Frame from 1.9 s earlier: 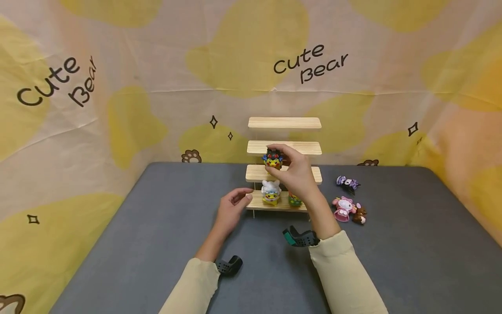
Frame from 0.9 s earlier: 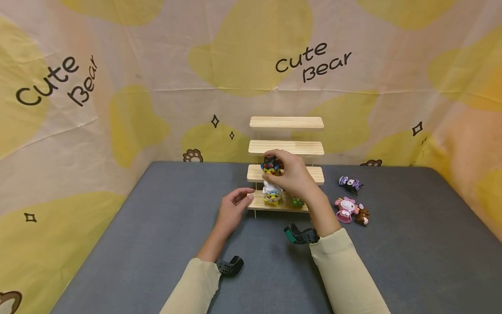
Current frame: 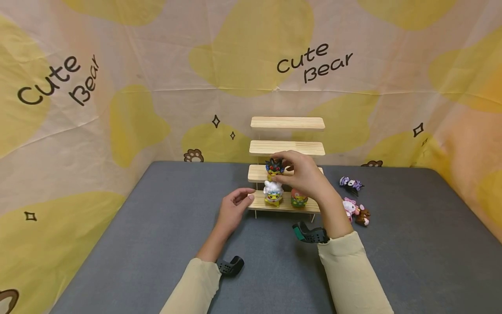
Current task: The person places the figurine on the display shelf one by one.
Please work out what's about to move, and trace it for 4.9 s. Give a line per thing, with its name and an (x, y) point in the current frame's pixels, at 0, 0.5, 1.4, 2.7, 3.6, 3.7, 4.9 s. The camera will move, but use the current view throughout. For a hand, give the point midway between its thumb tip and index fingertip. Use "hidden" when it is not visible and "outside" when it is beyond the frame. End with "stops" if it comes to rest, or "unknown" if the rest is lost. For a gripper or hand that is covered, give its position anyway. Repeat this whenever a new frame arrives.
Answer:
purple and black figurine: (351, 184) (351, 184) (351, 184) (351, 184) (361, 182) stops
right hand: (269, 168) (270, 166) (330, 171) (356, 181) (359, 182) (361, 182) (366, 175)

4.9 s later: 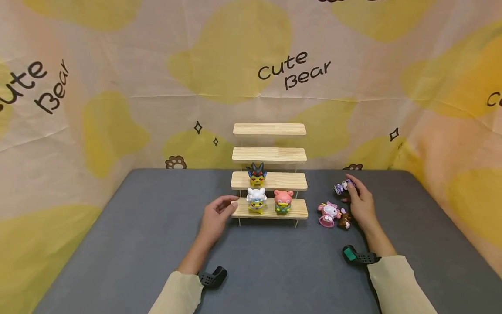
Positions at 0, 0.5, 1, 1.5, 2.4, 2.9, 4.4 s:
purple and black figurine: (343, 187) (342, 192) (342, 194) (341, 190) (344, 180) (333, 166) (289, 169)
right hand: (347, 178) (343, 181) (342, 184) (338, 181) (342, 174) (328, 160) (284, 164)

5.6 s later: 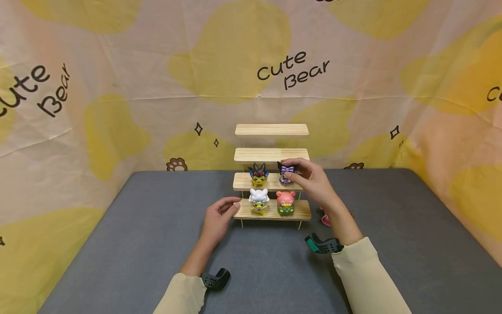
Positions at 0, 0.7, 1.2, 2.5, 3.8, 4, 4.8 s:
pink and white figurine: (325, 217) (325, 217) (325, 217) (330, 213) (328, 212) (329, 210) (324, 204)
right hand: (281, 169) (308, 162) (329, 181) (323, 206) (321, 207) (321, 208) (316, 202)

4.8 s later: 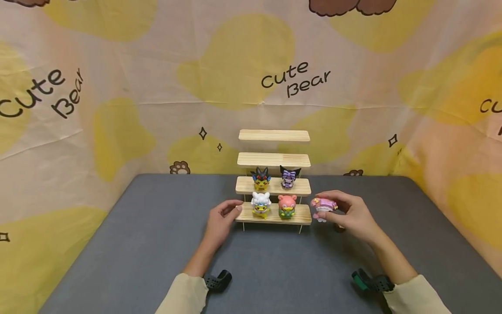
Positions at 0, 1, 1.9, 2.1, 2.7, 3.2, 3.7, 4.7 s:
pink and white figurine: (324, 208) (286, 169) (267, 151) stops
right hand: (316, 206) (276, 169) (257, 152) (255, 151) (254, 150) (270, 148) (307, 170) (339, 208)

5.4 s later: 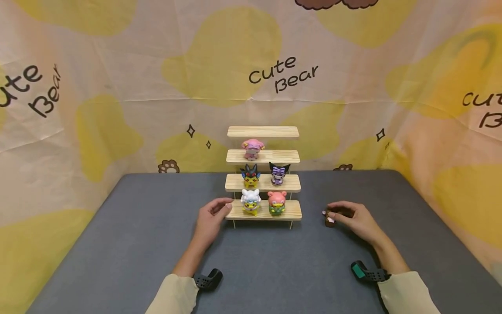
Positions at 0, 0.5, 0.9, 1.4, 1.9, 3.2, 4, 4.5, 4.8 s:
small brown figurine: (329, 218) (329, 217) (330, 214) (330, 210) (332, 211) (328, 209) (319, 183) (303, 158) (294, 149)
right hand: (325, 212) (323, 215) (323, 214) (324, 210) (327, 208) (322, 211) (312, 184) (297, 159) (288, 150)

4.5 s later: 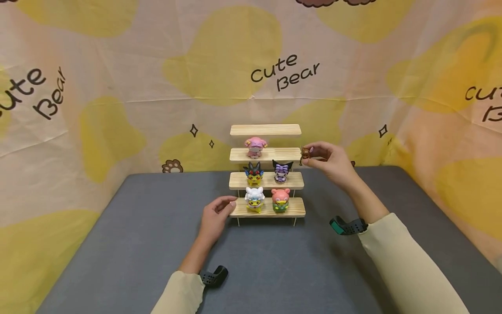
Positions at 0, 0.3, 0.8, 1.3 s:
small brown figurine: (306, 155) (296, 146) (286, 145) (284, 145)
right hand: (299, 156) (291, 148) (281, 145) (279, 146)

